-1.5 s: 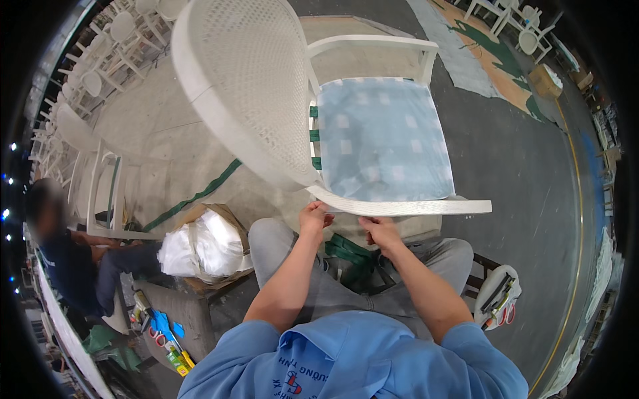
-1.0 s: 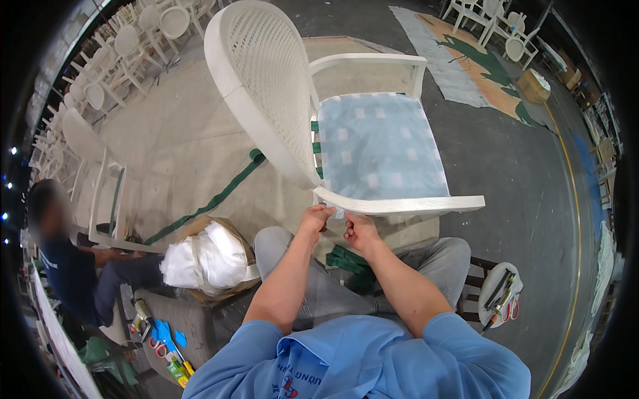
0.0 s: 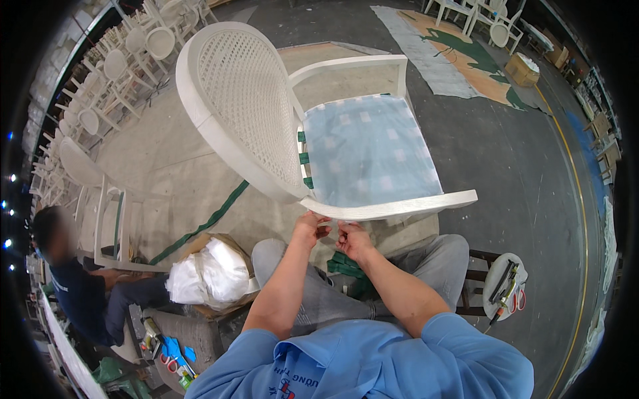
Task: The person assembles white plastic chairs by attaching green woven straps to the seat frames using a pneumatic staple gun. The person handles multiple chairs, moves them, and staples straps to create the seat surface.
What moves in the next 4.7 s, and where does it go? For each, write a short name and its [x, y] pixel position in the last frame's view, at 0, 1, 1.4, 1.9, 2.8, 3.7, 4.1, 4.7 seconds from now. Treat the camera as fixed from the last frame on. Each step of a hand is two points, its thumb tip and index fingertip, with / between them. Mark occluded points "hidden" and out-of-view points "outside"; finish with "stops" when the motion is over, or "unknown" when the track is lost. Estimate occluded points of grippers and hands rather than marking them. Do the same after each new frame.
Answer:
left hand: [323, 212]/[324, 210] [318, 209]/[322, 208] [322, 214]/[321, 217] [324, 213]/[325, 214] [326, 216]/[318, 222] stops
right hand: [338, 219]/[341, 223] [345, 208]/[344, 211] [342, 209]/[342, 211] [342, 209]/[340, 212] [335, 213]/[339, 222] [362, 212]/[364, 221] [361, 220]/[364, 231] [359, 221]/[363, 232]

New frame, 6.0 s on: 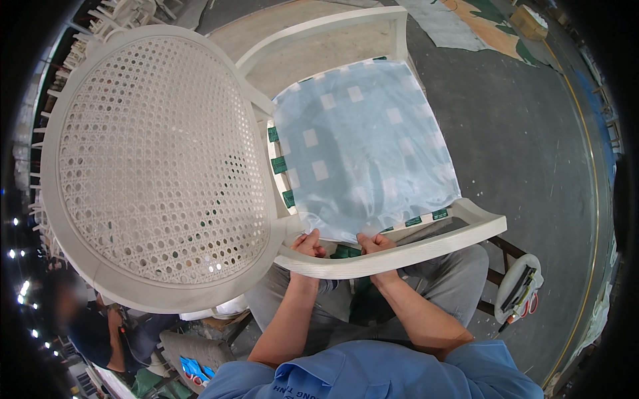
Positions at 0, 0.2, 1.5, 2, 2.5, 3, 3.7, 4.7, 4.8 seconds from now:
light blue seat fabric: [361, 150] [362, 150] [362, 149] [363, 149] [365, 148] [356, 140] [356, 146] [441, 155] [444, 157]
pneumatic staple gun: [522, 290] [522, 290] [522, 290] [522, 290] [522, 290] [522, 290] [546, 292] [372, 255] [371, 252]
left hand: [315, 228]/[310, 235] [316, 229]/[308, 235] [313, 231]/[309, 235] [311, 231]/[306, 235] [309, 225]/[305, 227] [293, 220]/[305, 217] [318, 223]/[317, 221] [356, 210]/[359, 208] [356, 210]/[359, 208]
right hand: [360, 233]/[366, 246] [361, 234]/[366, 246] [360, 234]/[365, 246] [360, 233]/[366, 246] [357, 230]/[363, 243] [508, 272]/[507, 270] [552, 292]/[553, 293] [364, 237]/[370, 236] [361, 236]/[369, 234]

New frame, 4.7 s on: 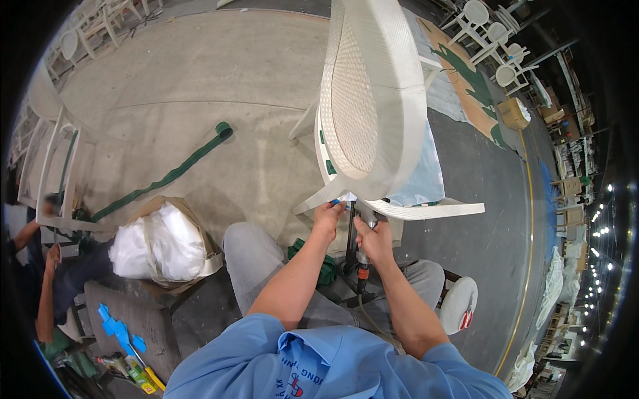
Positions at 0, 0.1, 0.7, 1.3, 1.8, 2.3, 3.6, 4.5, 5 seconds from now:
light blue seat fabric: [424, 175] [426, 177] [421, 163] [382, 144] [386, 147] [395, 148] [393, 145] [390, 147] [395, 149]
pneumatic staple gun: [360, 234] [359, 232] [366, 240] [392, 252] [383, 245] [377, 243] [420, 256] [402, 238] [409, 243]
left hand: [343, 200]/[344, 200] [344, 200]/[344, 200] [344, 198]/[340, 199] [353, 199]/[345, 195] [357, 206]/[347, 199] [360, 207]/[349, 198] [375, 204]/[371, 196] [373, 221]/[381, 210] [377, 220]/[380, 211]
right hand: [356, 217]/[359, 219] [354, 216]/[359, 218] [362, 222]/[363, 224] [386, 243]/[388, 242] [378, 229]/[381, 229] [370, 222]/[377, 220] [414, 245]/[415, 244] [392, 220]/[398, 220] [402, 229]/[406, 226]

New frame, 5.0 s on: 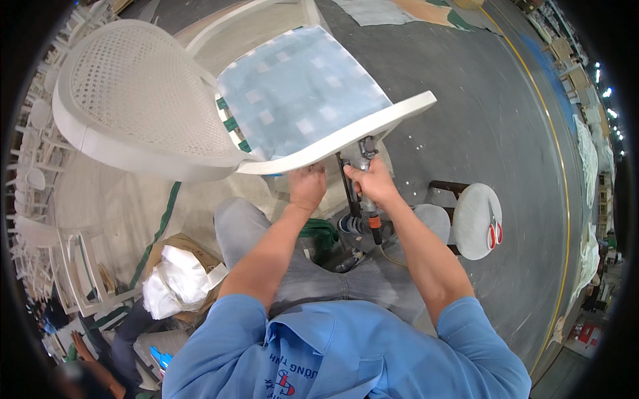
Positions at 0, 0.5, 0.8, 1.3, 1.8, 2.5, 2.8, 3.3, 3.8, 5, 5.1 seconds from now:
pneumatic staple gun: [361, 180] [382, 178] [398, 175] [390, 162] [391, 160] [381, 157] [382, 156] [381, 151] stops
left hand: [321, 170]/[319, 159] [337, 140]/[331, 130] [345, 132]/[339, 125] [346, 134]/[341, 127] [347, 143]/[345, 133] [350, 164]/[351, 146] [352, 165]/[353, 150] [352, 172]/[353, 162] [352, 172]/[352, 164] [352, 191]/[353, 186] [354, 189]/[354, 184]
right hand: [344, 168]/[353, 162] [368, 166]/[376, 160] [381, 161]/[388, 156] [377, 152]/[383, 149] [378, 149]/[385, 146] [363, 144]/[369, 139] [364, 142]/[370, 138] [362, 140]/[364, 137] [359, 141]/[362, 137] [373, 156]/[377, 135] [369, 155]/[375, 136]

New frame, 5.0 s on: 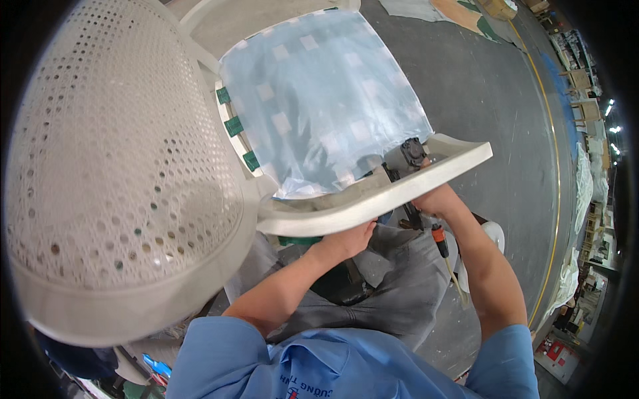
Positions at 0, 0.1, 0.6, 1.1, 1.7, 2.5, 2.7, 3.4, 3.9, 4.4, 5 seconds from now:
light blue seat fabric: [319, 103] [321, 101] [322, 94] [327, 94] [332, 93] [326, 89] [329, 87] [329, 87] [329, 87] [329, 87] [330, 95]
pneumatic staple gun: [414, 185] [414, 184] [429, 225] [444, 242] [446, 243] [453, 258] [453, 260] [501, 272] [490, 267] [456, 252] [410, 207]
left hand: [375, 224]/[375, 217] [378, 222]/[378, 215] [380, 214]/[382, 198] [384, 195]/[386, 167] [422, 172]/[428, 148] [376, 191]/[369, 157] [368, 203]/[363, 172] [333, 236]/[332, 220] [353, 160]/[341, 142] [355, 192]/[359, 161] [358, 192]/[361, 166]
right hand: [405, 190]/[414, 166] [402, 189]/[412, 168] [423, 206]/[423, 210] [446, 236]/[436, 231] [452, 238]/[437, 226] [458, 239]/[442, 224] [455, 236]/[437, 224] [511, 252]/[502, 251] [496, 251]/[490, 251] [443, 225]/[440, 219] [381, 182]/[386, 170]

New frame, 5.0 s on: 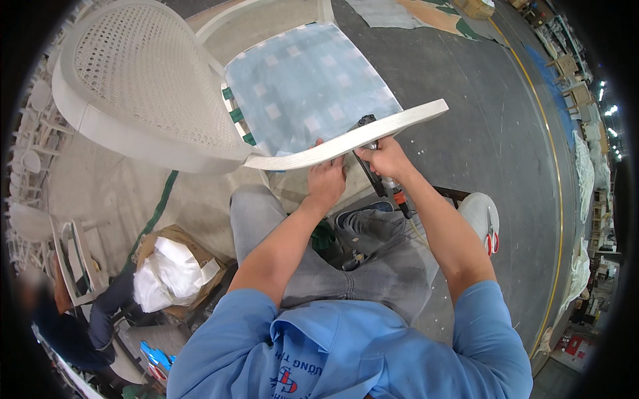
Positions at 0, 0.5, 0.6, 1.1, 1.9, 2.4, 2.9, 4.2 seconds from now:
white cane-back armchair: [240, 108] [240, 108] [240, 108] [240, 108] [240, 108] [240, 108] [240, 108] [246, 94]
light blue seat fabric: [308, 87] [307, 88] [301, 89] [309, 86] [346, 80] [346, 80] [346, 80] [320, 45]
pneumatic staple gun: [379, 162] [378, 160] [375, 161] [382, 173] [478, 234] [476, 234] [480, 229] [480, 229]
left hand: [341, 167]/[340, 144] [341, 169]/[341, 147] [340, 170]/[340, 147] [341, 168]/[340, 144] [380, 156]/[379, 132] [367, 126]/[362, 118] [383, 160]/[382, 156] [87, 55]/[78, 70]
right hand: [356, 150]/[361, 144] [355, 150]/[360, 142] [354, 152]/[359, 142] [369, 152]/[373, 150] [485, 223]/[479, 222] [477, 225]/[477, 231] [455, 199]/[458, 192] [401, 110]/[407, 116]

